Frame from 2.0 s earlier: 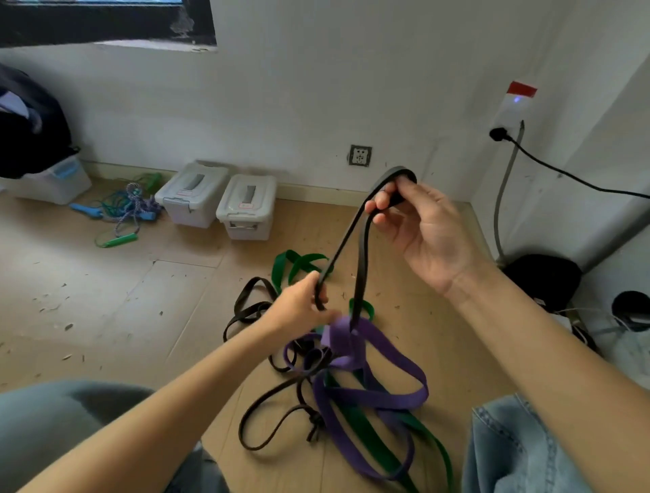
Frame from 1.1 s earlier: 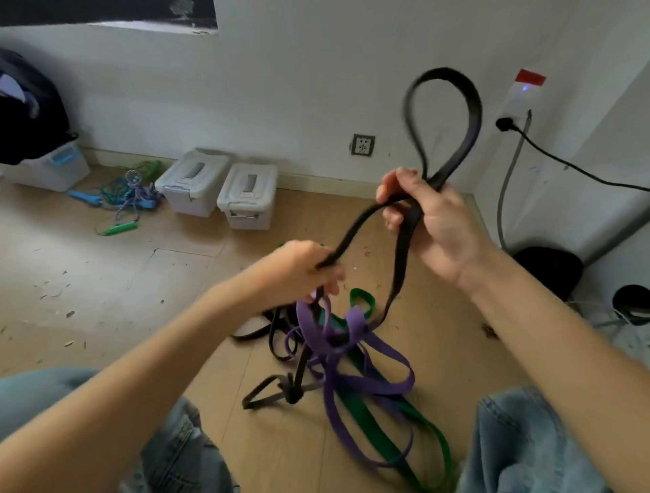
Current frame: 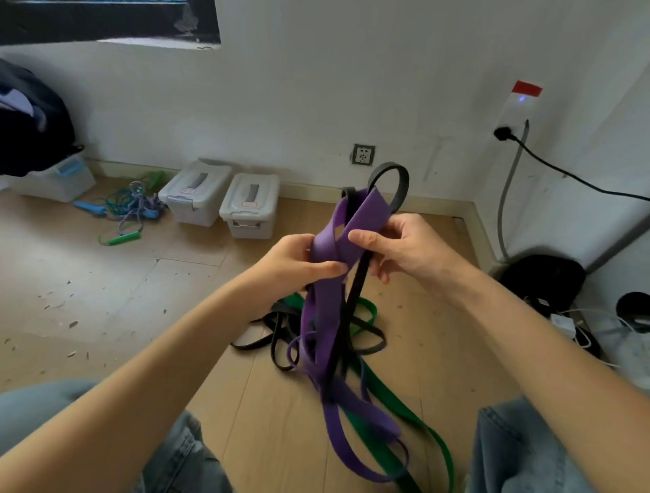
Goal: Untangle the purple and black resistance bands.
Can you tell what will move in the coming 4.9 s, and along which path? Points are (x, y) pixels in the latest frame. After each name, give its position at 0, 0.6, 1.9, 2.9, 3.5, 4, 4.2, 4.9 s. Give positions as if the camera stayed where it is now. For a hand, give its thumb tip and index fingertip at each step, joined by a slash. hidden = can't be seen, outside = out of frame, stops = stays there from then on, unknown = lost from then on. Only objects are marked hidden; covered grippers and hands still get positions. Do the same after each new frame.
black resistance band: (357, 285) (340, 320) (347, 209) (318, 285) (293, 290) (283, 281) (331, 265) (325, 287)
purple resistance band: (332, 310) (320, 316) (345, 362) (330, 331) (318, 337) (295, 398) (307, 384) (297, 412)
left hand: (343, 269)/(338, 255) (320, 235)/(327, 226) (309, 252)/(306, 246) (325, 242)/(331, 216) (286, 216)/(299, 193) (280, 201)/(284, 177) (328, 291)/(340, 256) (346, 297)/(343, 311)
right hand: (347, 236)/(351, 241) (319, 287)/(331, 290) (392, 200)/(392, 205) (349, 242)/(355, 224) (368, 280)/(365, 248) (328, 278)/(324, 279) (383, 176)/(373, 168) (377, 191)/(361, 187)

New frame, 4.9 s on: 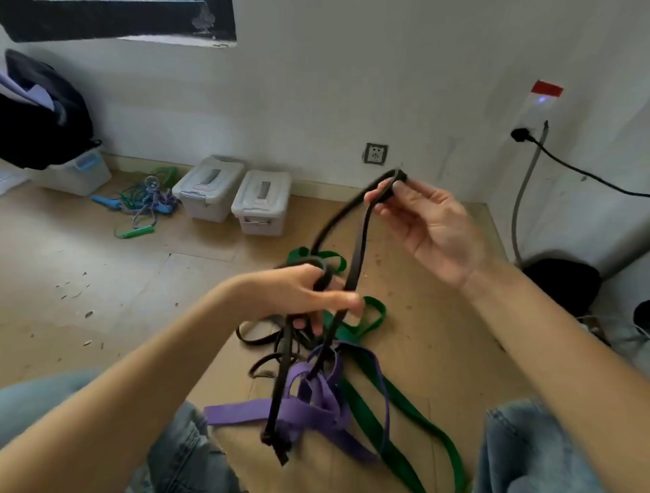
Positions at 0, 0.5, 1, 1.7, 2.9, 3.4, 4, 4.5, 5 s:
black resistance band: (340, 285) (314, 266) (356, 277) (338, 300) (292, 284) (315, 264) (279, 298) (275, 303) (299, 343)
purple resistance band: (310, 407) (310, 407) (310, 407) (322, 396) (363, 338) (358, 309) (343, 301) (345, 299) (370, 301)
left hand: (361, 296)/(356, 309) (326, 169)/(352, 183) (347, 283)/(358, 266) (346, 258)/(339, 263) (337, 234)/(322, 234) (359, 249)/(361, 239) (313, 180)/(315, 187) (334, 184)/(358, 199) (375, 280)/(378, 257)
right hand: (395, 190)/(379, 186) (327, 302)/(316, 291) (395, 190)/(387, 205) (345, 229)/(341, 258) (355, 268)/(356, 265) (381, 211)/(386, 213) (366, 321)/(347, 289) (321, 338)/(317, 301) (388, 215)/(372, 209)

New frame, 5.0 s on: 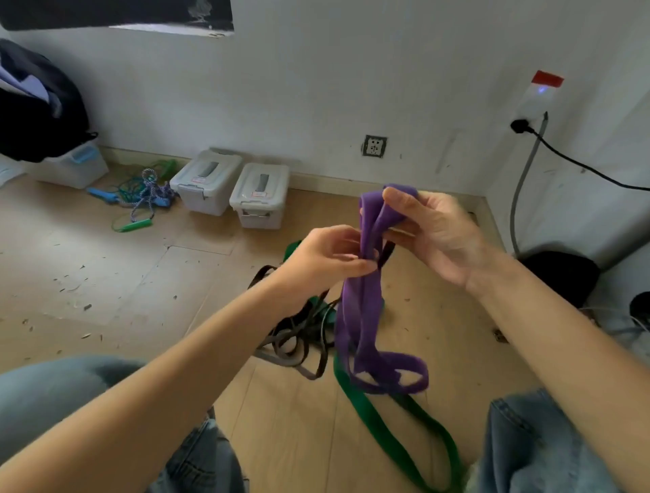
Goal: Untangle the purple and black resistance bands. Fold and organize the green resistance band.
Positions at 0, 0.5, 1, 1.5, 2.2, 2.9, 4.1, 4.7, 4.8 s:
black resistance band: (297, 330) (266, 367) (266, 367) (266, 367) (266, 367) (266, 367) (266, 336) (267, 329) (267, 325)
purple resistance band: (368, 290) (335, 308) (324, 294) (346, 293) (330, 298) (440, 283) (460, 344) stops
green resistance band: (381, 401) (381, 401) (381, 401) (381, 401) (381, 401) (381, 401) (370, 302) (364, 291) (364, 291)
left hand: (373, 269)/(376, 247) (384, 291)/(380, 278) (372, 236)/(367, 222) (344, 246)/(374, 217) (336, 233)/(338, 238) (432, 259)/(429, 278) (239, 337)/(234, 336) (278, 382)/(270, 363) (269, 361)/(264, 352)
right hand: (386, 203)/(370, 198) (381, 199)/(363, 197) (351, 287)/(349, 220) (347, 296)/(348, 279) (348, 338)/(336, 277) (440, 247)/(446, 232) (377, 294)/(382, 281) (312, 373)/(300, 338) (300, 367)/(293, 348)

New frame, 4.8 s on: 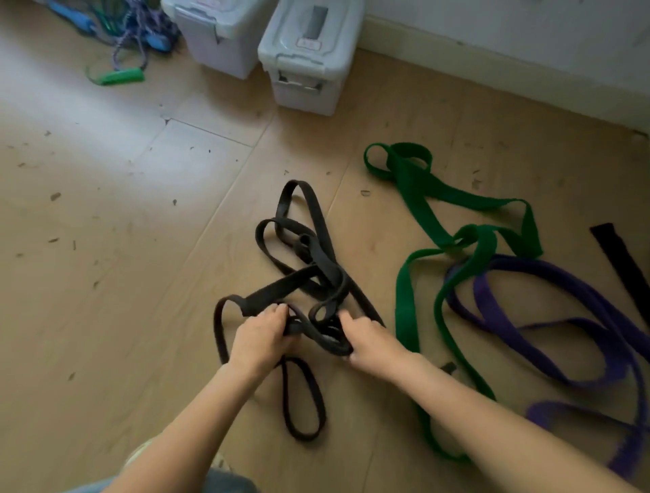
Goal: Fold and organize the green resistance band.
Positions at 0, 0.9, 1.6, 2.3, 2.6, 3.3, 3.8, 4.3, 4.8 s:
black resistance band: (305, 290) (226, 206) (231, 209) stops
green resistance band: (452, 244) (452, 244) (449, 258) (492, 323) hidden hidden outside hidden outside
left hand: (300, 327)/(293, 311) (218, 270)/(218, 249) (395, 323)/(389, 276) (444, 338)/(430, 279) unknown
right hand: (343, 343)/(335, 311) (247, 272)/(246, 253) (475, 258)/(488, 227) (561, 358)/(570, 295) unknown

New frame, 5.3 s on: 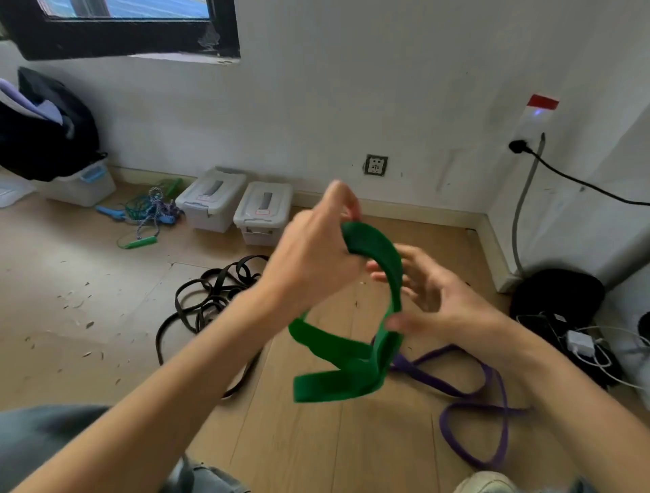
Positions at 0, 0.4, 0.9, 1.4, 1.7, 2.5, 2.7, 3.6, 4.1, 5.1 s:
green resistance band: (366, 320) (388, 304) (348, 349) (348, 323) (346, 275) (339, 292) (334, 296) (324, 325) (328, 326) (321, 306)
left hand: (362, 252)/(360, 219) (340, 351)/(348, 352) (362, 285)/(359, 269) (316, 260)/(312, 247) (310, 275)/(304, 275) (338, 267)/(332, 247) (349, 286)/(348, 254) (351, 309)/(359, 276) (361, 310)/(356, 283) (329, 279)/(327, 273)
right hand: (377, 333)/(366, 259) (398, 256)/(403, 236) (359, 308)/(359, 297) (370, 329)/(375, 318) (391, 244)/(407, 242) (361, 275)/(368, 244) (359, 268)/(361, 237) (337, 287)/(343, 256) (334, 276)/(331, 246) (384, 286)/(386, 235)

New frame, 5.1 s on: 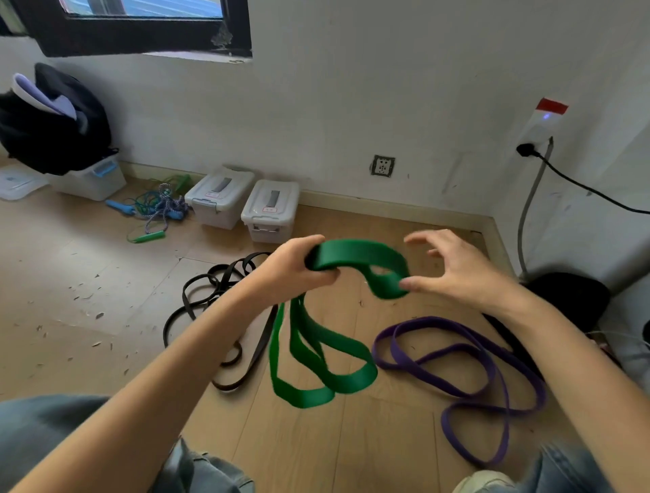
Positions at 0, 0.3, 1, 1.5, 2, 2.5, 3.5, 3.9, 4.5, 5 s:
green resistance band: (330, 300) (344, 304) (337, 294) (323, 367) (325, 344) (318, 336) (312, 335) (313, 338) (310, 336) (327, 334)
left hand: (338, 274)/(336, 267) (356, 302)/(350, 293) (317, 266)/(320, 264) (319, 333)/(313, 331) (315, 316)/(306, 309) (304, 327)/(285, 326) (267, 363)/(267, 340) (277, 373)/(274, 343) (294, 370)/(267, 336) (293, 342)/(295, 317)
right hand: (392, 282)/(395, 232) (353, 299)/(349, 274) (373, 336)/(371, 275) (332, 348)/(337, 351) (334, 324)/(347, 297) (331, 304)/(331, 296) (285, 379)/(295, 371) (280, 387)/(287, 365) (316, 324)/(317, 302) (326, 300)/(329, 292)

